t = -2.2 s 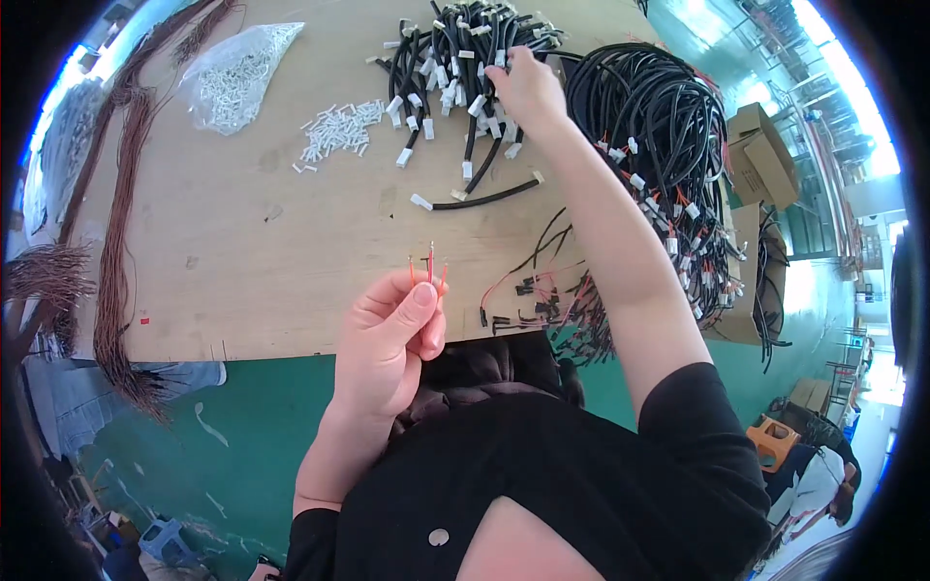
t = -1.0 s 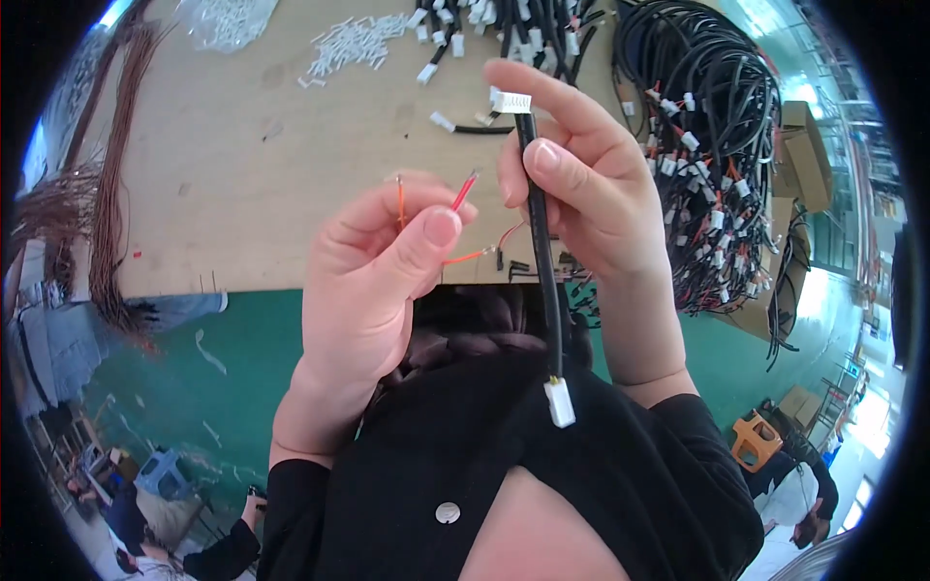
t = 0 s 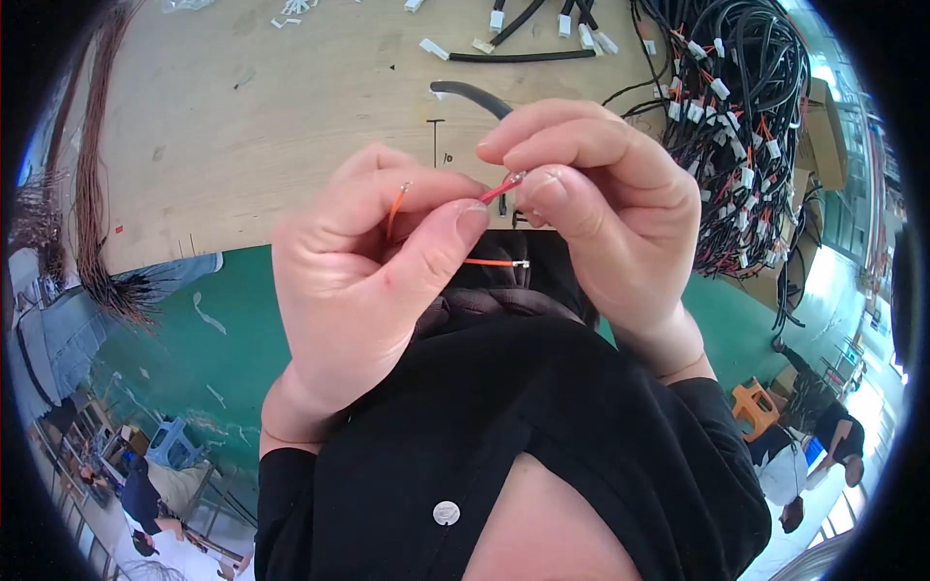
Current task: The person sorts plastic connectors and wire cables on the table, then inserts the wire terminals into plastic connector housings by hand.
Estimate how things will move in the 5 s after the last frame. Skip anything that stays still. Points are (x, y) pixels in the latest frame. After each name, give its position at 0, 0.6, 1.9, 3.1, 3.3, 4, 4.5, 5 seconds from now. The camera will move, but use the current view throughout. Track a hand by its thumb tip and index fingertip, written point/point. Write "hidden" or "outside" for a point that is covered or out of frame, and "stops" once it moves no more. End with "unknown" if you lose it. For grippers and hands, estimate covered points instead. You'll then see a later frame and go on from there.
bunch of red and orange wires: (488, 196) (459, 176) (411, 231) (411, 231) (414, 234) (469, 272) (423, 246) (423, 252)
short black cable with white connectors: (487, 99) (491, 105) (458, 180) (431, 162) (433, 161) (447, 154) (459, 192) (461, 202)
left hand: (468, 215)/(469, 202) (443, 188)/(446, 177) (453, 212)/(453, 217) (461, 214)/(467, 208) (461, 213)/(467, 214) (454, 218)/(463, 210) (471, 245)/(466, 252) (468, 248)/(464, 249)
right hand: (542, 177)/(519, 164) (550, 153)/(525, 113) (532, 167)/(497, 150) (522, 186)/(496, 175) (514, 198)/(497, 184) (538, 163)/(505, 152) (536, 187)/(514, 177) (526, 198)/(511, 189)

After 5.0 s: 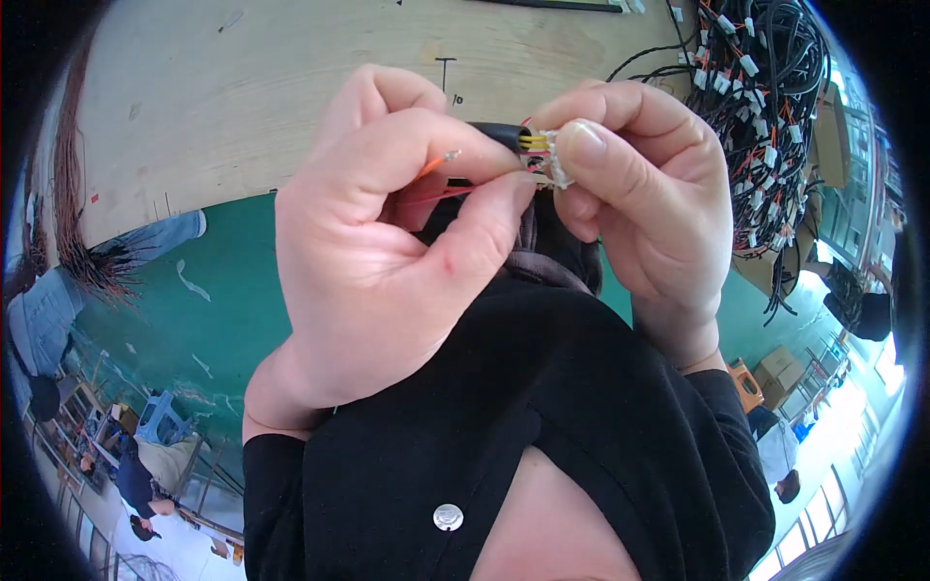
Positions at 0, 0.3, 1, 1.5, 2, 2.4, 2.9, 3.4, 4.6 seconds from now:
bunch of red and orange wires: (439, 193) (447, 187) (443, 167) (449, 165) (479, 168) (526, 165) (511, 154) (519, 143) (475, 142)
short black cable with white connectors: (491, 134) (481, 130) (494, 114) (492, 106) (483, 129) (507, 130) (496, 114) (512, 122) (481, 119)
left hand: (493, 191)/(492, 191) (509, 198)/(506, 194) (511, 176)/(512, 171) (511, 161)/(511, 149) (507, 179)/(518, 169) (511, 175)/(513, 149) (472, 157)/(483, 145) (463, 160)/(468, 142) (437, 166)/(460, 151)
right hand: (574, 135)/(551, 124) (556, 155)/(540, 139) (570, 150)/(552, 130) (569, 138)/(548, 120) (560, 167)/(544, 137) (545, 169)/(536, 142) (600, 100)/(556, 63) (606, 95)/(573, 69) (531, 114)/(515, 65)

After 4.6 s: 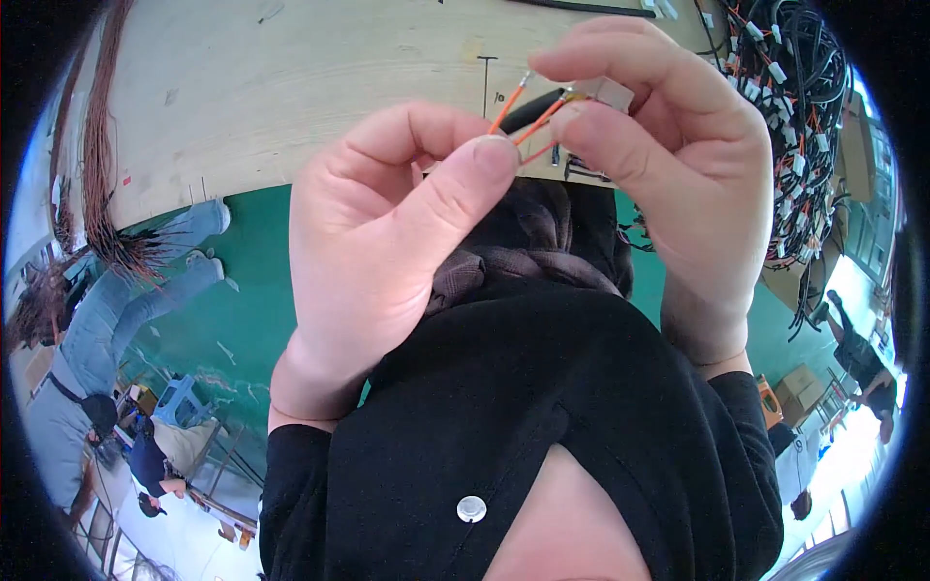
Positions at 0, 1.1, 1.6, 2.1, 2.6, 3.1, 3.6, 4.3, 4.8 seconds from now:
bunch of red and orange wires: (520, 135) (523, 137) (524, 130) (521, 131) (525, 143) (534, 154) (546, 153) (559, 164) (555, 165)
short black cable with white connectors: (526, 113) (512, 87) (502, 103) (493, 102) (496, 114) (499, 106) (499, 112) (513, 126) (511, 121)
left hand: (485, 155)/(505, 143) (510, 179)/(498, 164) (506, 168)/(505, 157) (501, 173)/(497, 163) (500, 175)/(497, 162) (505, 170)/(516, 150) (514, 191)/(522, 171) (520, 197)/(531, 185) (513, 195)/(527, 177)
right hand: (574, 110)/(558, 63) (607, 100)/(560, 58) (610, 104)/(548, 72) (600, 103)/(548, 72) (584, 135)/(547, 95) (571, 156)/(541, 115) (592, 150)/(560, 116) (608, 160)/(567, 120) (593, 172)/(564, 135)

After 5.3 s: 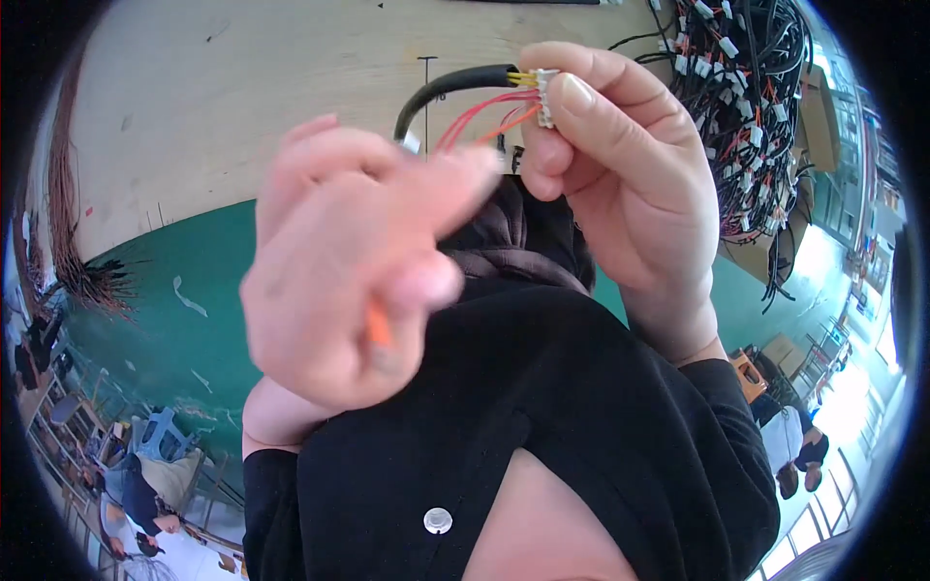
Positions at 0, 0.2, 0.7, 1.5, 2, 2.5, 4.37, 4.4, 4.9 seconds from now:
bunch of red and orange wires: (468, 128) (488, 125) (487, 127) (478, 126) (474, 127) (479, 131) (440, 151) (450, 154) (237, 160)
short black cable with white connectors: (448, 83) (474, 78) (470, 82) (459, 81) (449, 82) (458, 88) (428, 112) (459, 115) (256, 181)
left hand: (449, 254)/(451, 151) (498, 220)/(477, 165) (511, 232)/(509, 165) (480, 165)/(474, 145) (485, 165)/(485, 163) (496, 160)/(510, 164) (461, 202)/(452, 171) (454, 178)/(443, 140) (229, 60)/(247, 66)
right hand: (577, 72)/(519, 48) (593, 81)/(531, 54) (600, 82)/(550, 50) (589, 91)/(533, 62) (579, 97)/(535, 67) (559, 122)/(532, 82) (532, 138)/(526, 122) (527, 131)/(524, 112) outside

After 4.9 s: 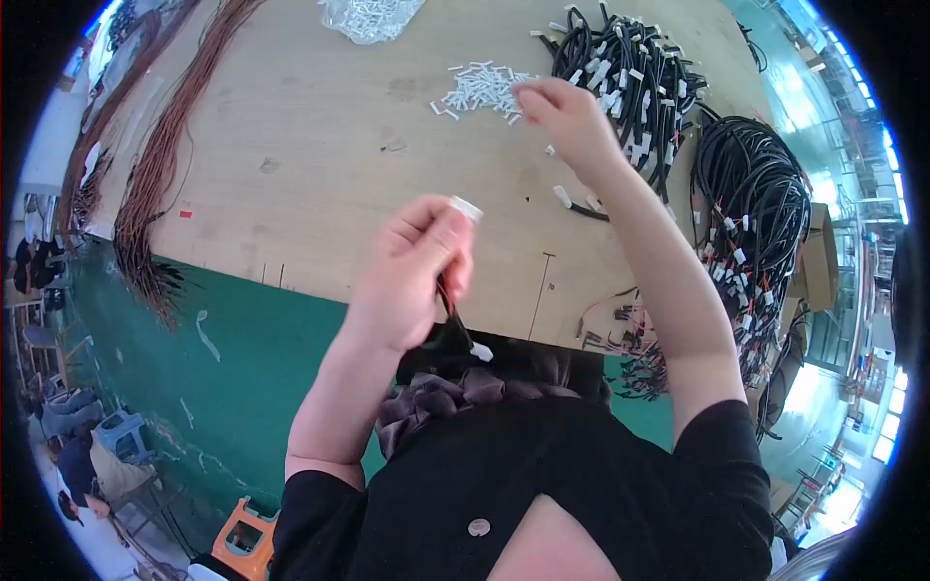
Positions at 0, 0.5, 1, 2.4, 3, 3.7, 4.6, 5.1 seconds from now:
bunch of red and orange wires: (443, 298) (417, 277) hidden (571, 319) (570, 323) (569, 327) (580, 331) (584, 336)
short black cable with white connectors: (455, 320) (429, 296) (437, 306) (572, 331) (568, 337) (563, 340) (600, 339) (593, 341)
small white plastic retainer clip: hidden hidden (451, 173) (579, 323) (576, 324) (567, 332) (572, 331) (577, 335)
left hand: (459, 220)/(467, 231) (421, 215)/(432, 220) (464, 295)/(468, 282) (556, 340)/(557, 300) (553, 332)/(551, 297) (540, 329)/(542, 298) (549, 334)/(552, 308) (557, 338)/(557, 315)
right hand: (524, 110)/(519, 109) (458, 136)/(450, 106) (466, 171)/(455, 156) (594, 331)/(584, 303) (586, 341)/(573, 309) (584, 341)/(570, 313) (571, 353)/(572, 314) (576, 357)/(577, 320)

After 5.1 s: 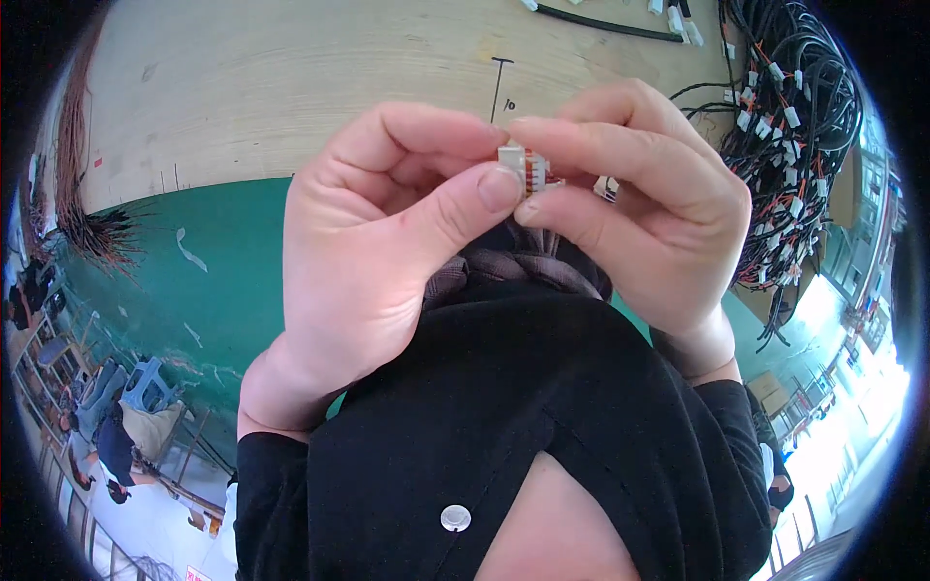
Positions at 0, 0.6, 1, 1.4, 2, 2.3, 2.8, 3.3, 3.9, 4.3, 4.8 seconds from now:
bunch of red and orange wires: (549, 174) (558, 183) (552, 195) (553, 190) (564, 209) (570, 217) hidden hidden hidden hidden (546, 281)
short black cable with white connectors: (570, 184) (587, 192) (577, 208) (532, 204) (540, 199) (545, 209) (551, 181) (551, 176) (562, 213) (549, 248) (533, 291)
small white plastic retainer clip: (539, 173) (540, 179) (538, 194) (539, 183) (554, 195) (559, 209) (574, 180) (575, 177) (580, 218) (566, 236) (547, 260)
left hand: (489, 177)/(488, 133) (501, 180)/(493, 132) (501, 198)/(489, 149) (483, 170)/(497, 135) (498, 180)/(510, 145) (514, 199)/(520, 161) (515, 163)/(524, 140) (523, 171)/(534, 135) (533, 245)/(530, 194) (515, 225)/(513, 177) (541, 254)/(496, 203)
right hand: (543, 213)/(535, 142) (548, 216)/(540, 144) (545, 224)/(561, 157) (552, 232)/(555, 154) (569, 224)/(578, 167) (577, 221)/(581, 177) (583, 207)/(592, 149) (582, 208)/(597, 155) (565, 246)/(596, 189) (553, 248)/(579, 194) (564, 276)/(556, 213)

